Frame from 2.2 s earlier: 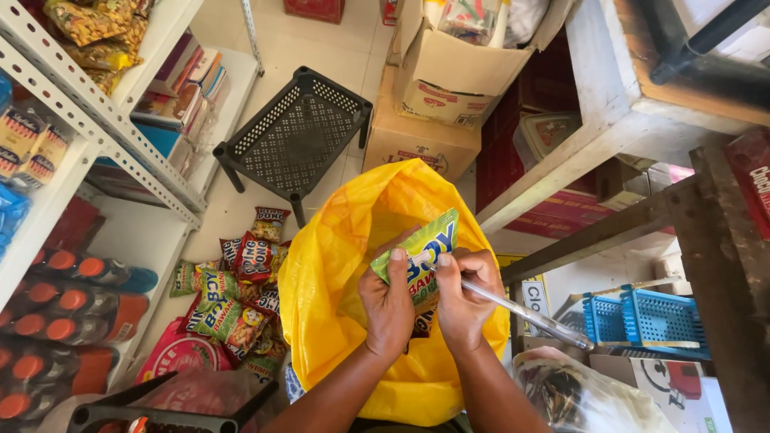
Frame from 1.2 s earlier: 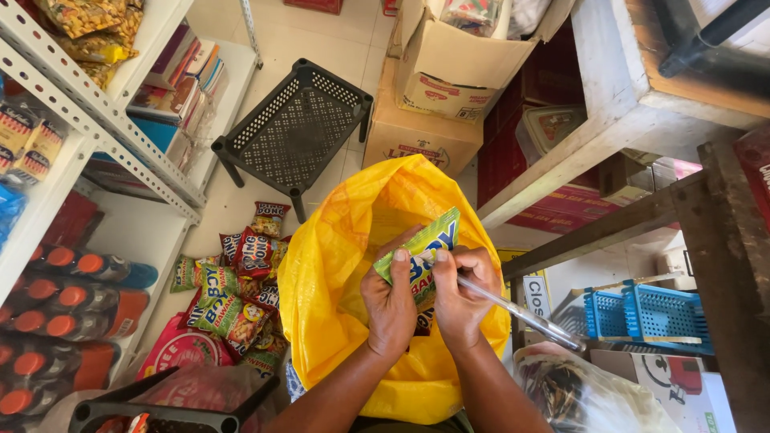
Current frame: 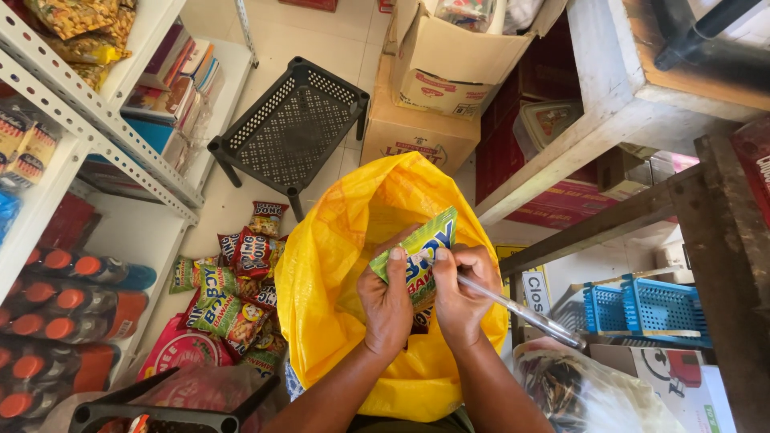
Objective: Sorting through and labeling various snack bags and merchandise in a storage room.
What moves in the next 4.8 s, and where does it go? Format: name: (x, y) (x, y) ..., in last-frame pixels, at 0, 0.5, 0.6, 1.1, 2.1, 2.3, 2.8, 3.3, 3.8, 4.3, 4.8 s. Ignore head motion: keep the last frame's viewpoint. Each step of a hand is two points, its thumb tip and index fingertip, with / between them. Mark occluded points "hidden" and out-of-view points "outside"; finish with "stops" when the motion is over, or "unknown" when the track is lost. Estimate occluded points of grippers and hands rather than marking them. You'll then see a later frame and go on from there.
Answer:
green Boy Bawang snack bag: (419, 256) (414, 257) (413, 257) (314, 209) (236, 275) stops
clear ballpoint pen: (514, 308) (516, 296) (517, 280) (534, 280) (521, 300) (519, 307) (503, 318) (516, 325) (400, 293) (459, 304) (447, 282)
roll of white price labels: hidden hidden hidden (386, 256) (386, 256) (386, 256) (392, 253) (397, 250) (402, 248) (401, 259) (400, 273)
red Ding Dong snack bag: (420, 321) (420, 321) (420, 321) (420, 321) (420, 321) (420, 321) (420, 321) (420, 321) (420, 321) (402, 294) (402, 314)
left hand: (398, 248)/(415, 232) (391, 246)/(412, 239) (387, 243)/(405, 252) (273, 219)/(271, 217) (175, 271)/(147, 273) (306, 224)/(319, 207) (409, 235)/(409, 229) (391, 231)/(387, 227) (402, 253)/(400, 251) (401, 254)/(402, 247) (398, 267)/(397, 258)
right hand: (442, 251)/(452, 267) (444, 251)/(453, 263) (460, 248)/(467, 263) (496, 249)/(496, 257) (480, 267)/(481, 279) (478, 273)/(478, 283) (467, 280)/(464, 286) (479, 287)/(474, 291) (413, 315)/(408, 305) (434, 320)/(433, 289) (432, 291)/(423, 286)

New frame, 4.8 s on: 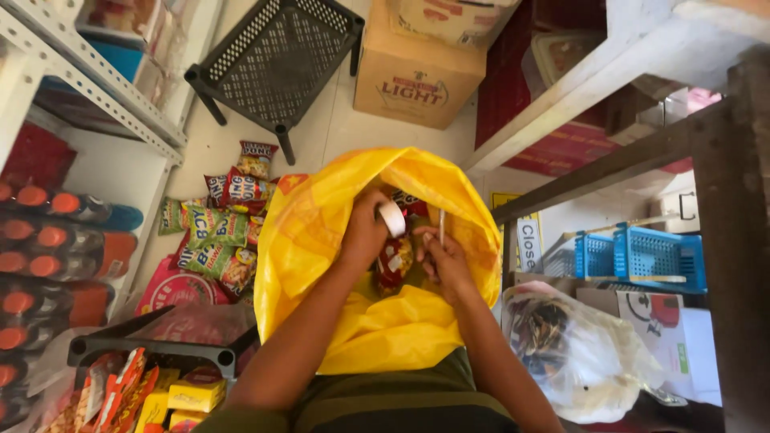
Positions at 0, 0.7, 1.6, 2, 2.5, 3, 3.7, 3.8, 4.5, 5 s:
clear ballpoint pen: (442, 229) (442, 209) (444, 207) (437, 208) (442, 212) (439, 219) (440, 222) (432, 229) (412, 238) (437, 227)
roll of white price labels: (391, 218) (409, 219) (414, 220) (410, 214) (405, 211) (409, 211) (404, 211) (402, 212) (401, 222) (352, 205)
left hand: (389, 213)/(388, 203) (402, 212)/(393, 202) (395, 222)/(391, 219) (407, 236)/(404, 223) (400, 224)/(398, 223) (403, 226)/(400, 206) (402, 219)/(407, 222) (402, 220)/(406, 226) (397, 219)/(406, 229) (367, 222)/(364, 224)
right hand: (425, 239)/(415, 233) (421, 239)/(422, 216) (425, 229)/(420, 223) (418, 226)/(417, 221) (421, 232)/(414, 222) (418, 234)/(417, 227) (421, 234)/(423, 226) (418, 234)/(422, 221) (419, 241)/(413, 228) (424, 235)/(426, 231)

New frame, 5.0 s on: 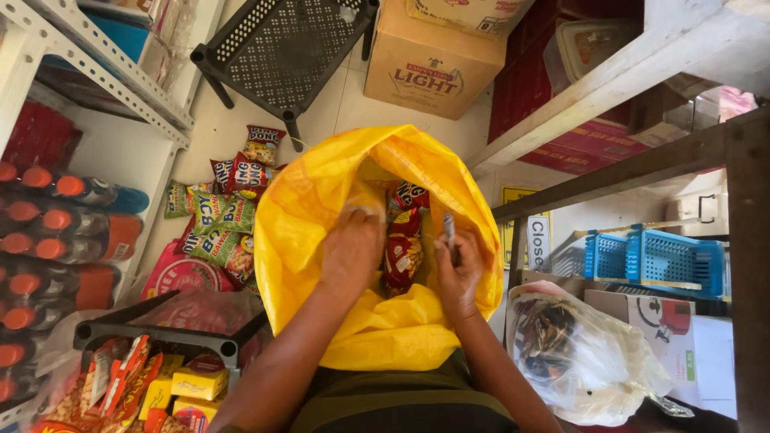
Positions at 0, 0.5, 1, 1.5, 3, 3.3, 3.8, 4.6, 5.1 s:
clear ballpoint pen: (451, 238) (458, 233) (470, 233) (477, 236) (492, 234) (456, 215) (447, 223) (440, 232) (436, 227)
roll of white price labels: (365, 210) (349, 216) (343, 222) (343, 222) hidden hidden hidden hidden hidden
red Ding Dong snack bag: (403, 254) (403, 254) (421, 246) hidden (419, 252) (411, 256) (414, 255) stops
small white price sticker: hidden hidden (445, 233) (453, 236) (447, 232) (422, 235) (418, 238) hidden hidden
left hand: (379, 229)/(376, 230) (352, 243)/(348, 227) (403, 248)/(401, 239) (409, 249)/(407, 211) (412, 227)/(416, 223) (405, 221)/(413, 228) (409, 228)/(415, 231) (410, 236)/(412, 228) (399, 228)/(406, 228)
right hand: (437, 245)/(439, 241) (444, 243)/(446, 241) (449, 244)/(453, 243) (458, 244)/(463, 244) (462, 237)/(460, 235) (432, 235)/(430, 235) (426, 239)/(426, 240) (429, 240)/(438, 234) (423, 240)/(440, 219)

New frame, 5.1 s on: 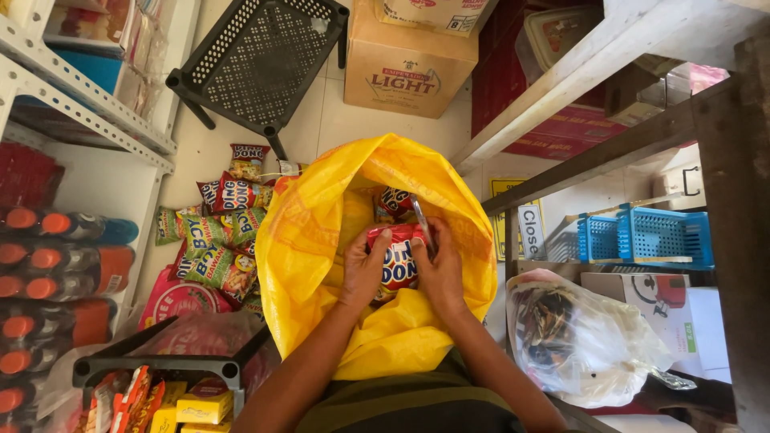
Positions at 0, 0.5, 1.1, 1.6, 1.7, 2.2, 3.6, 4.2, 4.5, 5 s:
clear ballpoint pen: (425, 229) (424, 232) (447, 226) (476, 189) (469, 188) (532, 237) (496, 269) (496, 280) (492, 279) (490, 277)
red Ding Dong snack bag: (398, 259) (401, 261) (404, 258) (406, 241) (403, 239) (393, 231) (405, 230) stops
left hand: (388, 233)/(395, 233) (385, 234)/(393, 234) (384, 234)/(394, 234) (419, 251)/(409, 219) (415, 245)/(407, 219) (403, 236)/(389, 213) (393, 231)/(392, 215) (370, 221)/(385, 207) (370, 223)/(378, 203) (371, 225)/(379, 205)
right hand: (413, 243)/(428, 221) (410, 247)/(426, 220) (428, 242)/(432, 224) (449, 205)/(443, 204) (442, 204)/(444, 192) (492, 204)/(470, 198) (427, 225)/(439, 238) (421, 229)/(433, 241) stops

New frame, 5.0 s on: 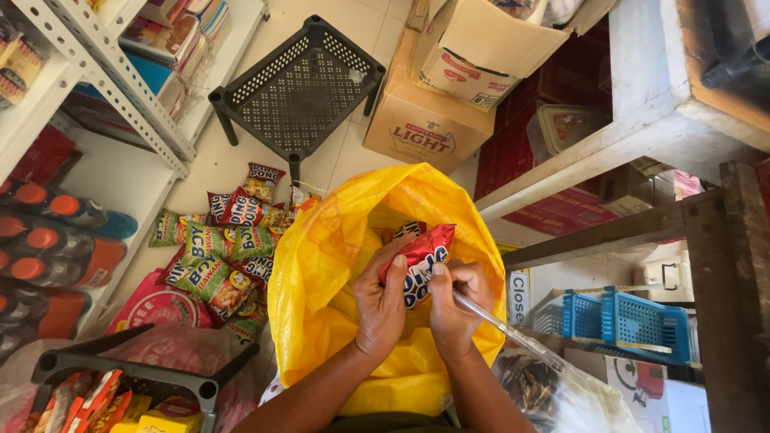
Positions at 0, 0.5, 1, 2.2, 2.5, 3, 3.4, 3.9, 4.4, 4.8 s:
clear ballpoint pen: (503, 327) (498, 326) (496, 327) (496, 328) (504, 311) (510, 323) (503, 317) (502, 316) (515, 331) (487, 321)
red Ding Dong snack bag: (420, 263) (419, 264) (418, 264) (418, 265) (416, 266) (384, 246) (187, 214) (264, 208) stops
left hand: (400, 257)/(409, 240) (399, 258)/(408, 241) (398, 259)/(409, 241) (397, 258)/(408, 244) (393, 257)/(407, 246) (339, 232)/(341, 236) (132, 222)/(136, 211) (193, 214)/(169, 204) (362, 275)/(362, 263) (335, 260)/(327, 235)
right hand: (437, 268)/(447, 281) (435, 268)/(444, 281) (435, 267)/(444, 280) (436, 268)/(446, 282) (450, 267)/(456, 278) (472, 279)/(477, 288) (467, 274)/(470, 283) (470, 273)/(468, 280) (481, 274)/(479, 264) (453, 273)/(447, 265)

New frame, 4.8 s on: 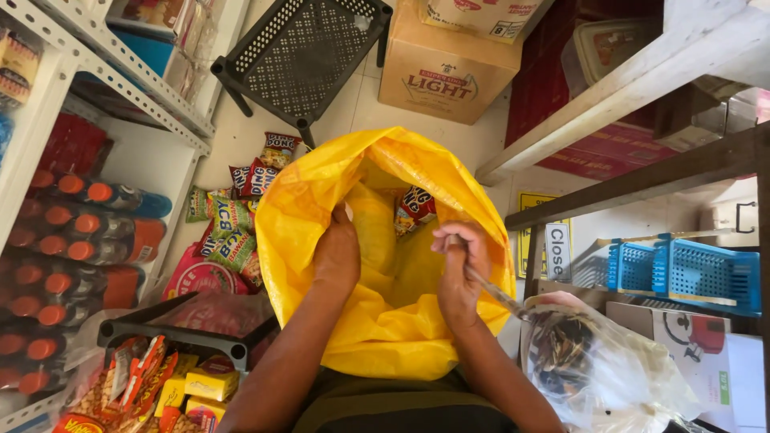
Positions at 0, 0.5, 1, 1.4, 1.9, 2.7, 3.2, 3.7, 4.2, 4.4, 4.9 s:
clear ballpoint pen: (493, 290) (460, 252) (461, 269) (473, 270) (482, 230) (490, 224) (421, 277) (414, 269) (462, 234) (487, 237) (524, 267)
roll of white price labels: (345, 213) (397, 222) (404, 224) (406, 222) (403, 216) (424, 205) (391, 226) (398, 221) (349, 227) (348, 229) (348, 247)
small white price sticker: hidden hidden hidden hidden hidden hidden hidden hidden (424, 227) (439, 224) (474, 227)
left hand: (342, 232)/(331, 207) (393, 228)/(387, 206) (400, 227)/(400, 207) (408, 245)/(397, 201) (403, 254)/(400, 225) (421, 258)/(424, 247) (411, 247)/(412, 235) (402, 246)/(402, 228) (353, 259)/(358, 239) (359, 258)/(365, 229) (429, 207)/(411, 183)
right hand: (455, 240)/(447, 232) (424, 237)/(418, 228) (414, 244)/(424, 225) (419, 244)/(433, 216) (424, 234)/(421, 219) (434, 225)/(433, 219) (419, 245)/(417, 227) (417, 242)/(417, 234) (433, 234)/(433, 232) (445, 232)/(446, 229) (480, 235)/(484, 234)

